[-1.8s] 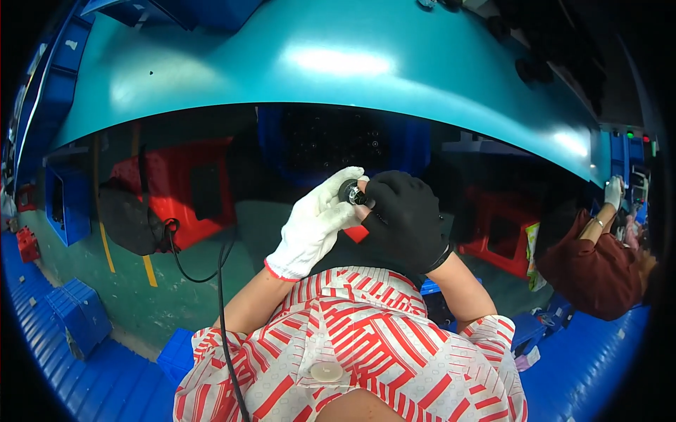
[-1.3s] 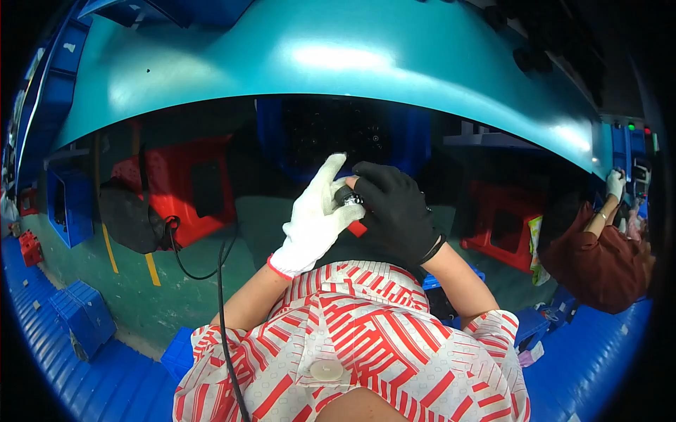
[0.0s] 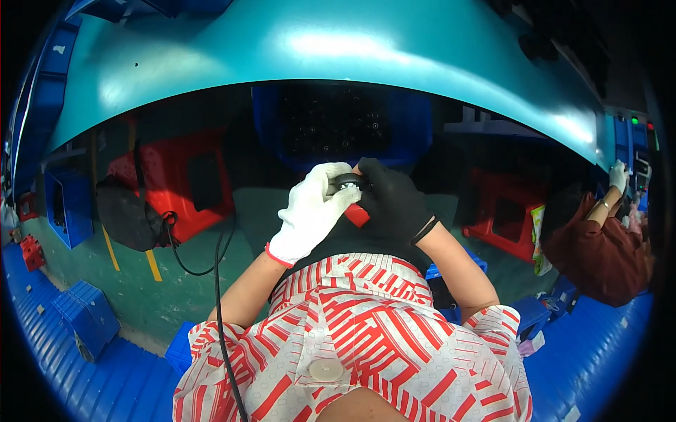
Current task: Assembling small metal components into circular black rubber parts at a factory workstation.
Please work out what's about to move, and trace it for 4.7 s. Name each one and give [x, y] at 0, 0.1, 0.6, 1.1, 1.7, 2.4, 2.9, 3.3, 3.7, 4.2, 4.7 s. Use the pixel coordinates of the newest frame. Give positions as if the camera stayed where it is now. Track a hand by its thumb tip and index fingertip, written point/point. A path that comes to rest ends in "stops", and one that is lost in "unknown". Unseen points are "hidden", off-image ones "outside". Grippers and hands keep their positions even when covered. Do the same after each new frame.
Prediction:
right hand: [357, 196]/[357, 172] [355, 195]/[355, 174] [354, 194]/[356, 178] [352, 194]/[355, 170] [350, 196]/[346, 179] [347, 206]/[347, 179] [350, 208]/[349, 177] [351, 203]/[349, 175] [354, 203]/[351, 178] [359, 185]/[353, 174] [357, 187]/[353, 182]

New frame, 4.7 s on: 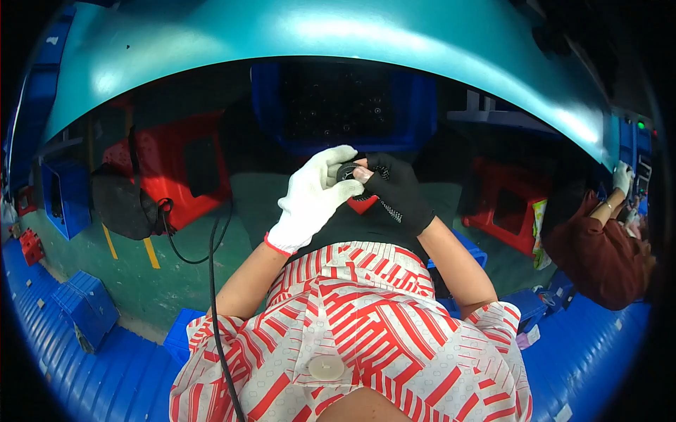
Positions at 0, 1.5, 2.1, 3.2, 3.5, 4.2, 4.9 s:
left hand: [358, 183]/[350, 150] [354, 186]/[355, 153] [359, 181]/[353, 148] [350, 165]/[344, 144] [345, 159]/[352, 146] [350, 176]/[350, 149] [350, 178]/[343, 147]
right hand: [360, 173]/[356, 167] [355, 198]/[351, 166] [348, 193]/[348, 162] [352, 182]/[350, 151] [355, 184]/[356, 147] [359, 170]/[352, 162] [360, 168]/[356, 156]

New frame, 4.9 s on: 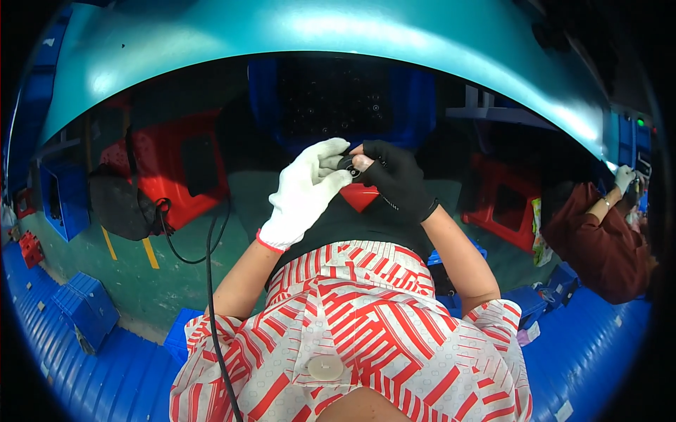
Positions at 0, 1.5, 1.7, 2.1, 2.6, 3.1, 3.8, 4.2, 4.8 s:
left hand: [347, 175]/[340, 144] [339, 159]/[350, 146] [340, 158]/[350, 146] [339, 156]/[350, 147] [337, 161]/[337, 143] [338, 161]/[346, 146] [332, 158]/[338, 143] [319, 152]/[324, 144] [332, 153]/[339, 141]
right hand: [357, 165]/[353, 153] [352, 188]/[352, 152] [352, 190]/[351, 151] [351, 189]/[353, 152] [350, 182]/[351, 146] [351, 181]/[356, 142] [351, 180]/[351, 143] [382, 143]/[386, 112] outside

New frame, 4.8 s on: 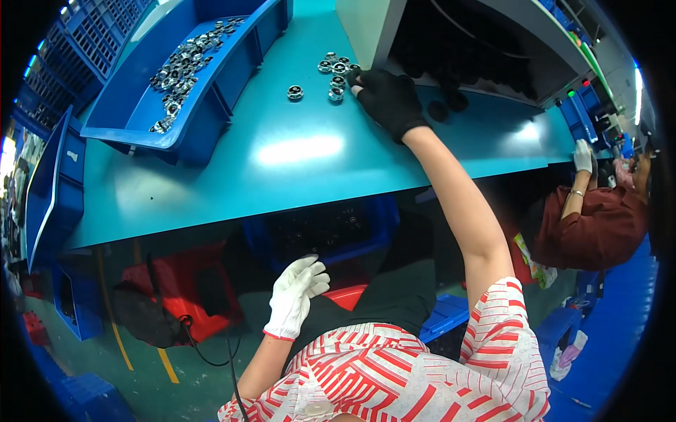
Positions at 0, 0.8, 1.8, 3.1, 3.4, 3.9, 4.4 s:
black rubber tire: [355, 78] [328, 274] [322, 267] [302, 266] [305, 268] [323, 272] [319, 275]
chrome wheel hub: [336, 95] hidden hidden [353, 119] [335, 166] [327, 273] [323, 276]
left hand: [309, 268]/[315, 259] [342, 292]/[324, 253] [318, 274]/[319, 256] [290, 265]/[301, 253] [295, 268]/[304, 254] [317, 276]/[320, 261] [326, 281]/[318, 260]
right hand: [356, 92]/[357, 80] [345, 264]/[334, 274] [330, 279]/[329, 247] [351, 113]/[355, 108] [347, 178]/[342, 157] [336, 283]/[332, 266] [335, 284]/[328, 269]

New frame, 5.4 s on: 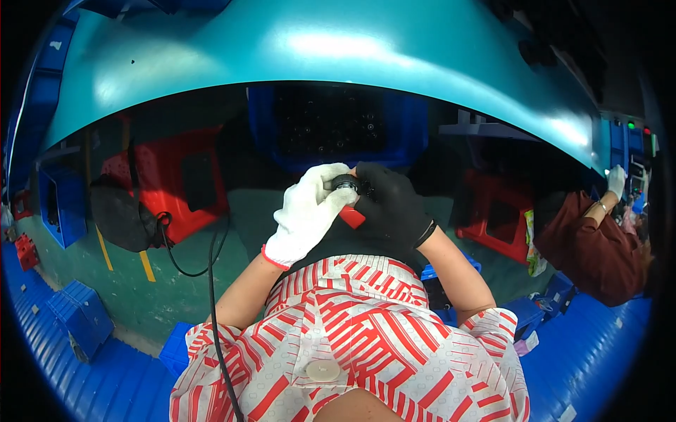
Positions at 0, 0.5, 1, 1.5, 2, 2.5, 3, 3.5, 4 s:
right hand: [351, 198]/[354, 178] [351, 195]/[357, 171] [349, 204]/[355, 177] [347, 198]/[355, 175] [348, 200]/[349, 168] [348, 205]/[351, 177] [345, 203]/[348, 177] [346, 211]/[346, 180] [346, 209]/[346, 177]

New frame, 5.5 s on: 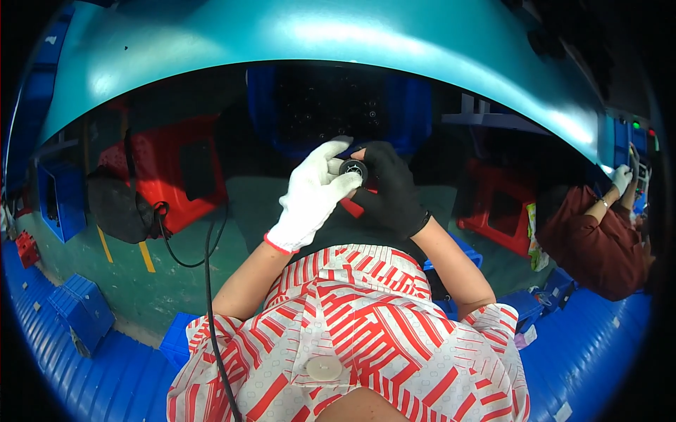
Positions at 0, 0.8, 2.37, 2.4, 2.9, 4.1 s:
left hand: [356, 178]/[347, 144] [355, 179]/[347, 146] [352, 176]/[348, 149] [349, 172]/[348, 148] [341, 164]/[344, 146] [335, 168]/[314, 125]
right hand: [351, 193]/[354, 158] [352, 197]/[351, 163] [347, 193]/[353, 159] [348, 191]/[354, 158] [351, 186]/[354, 149] [420, 146]/[401, 135]

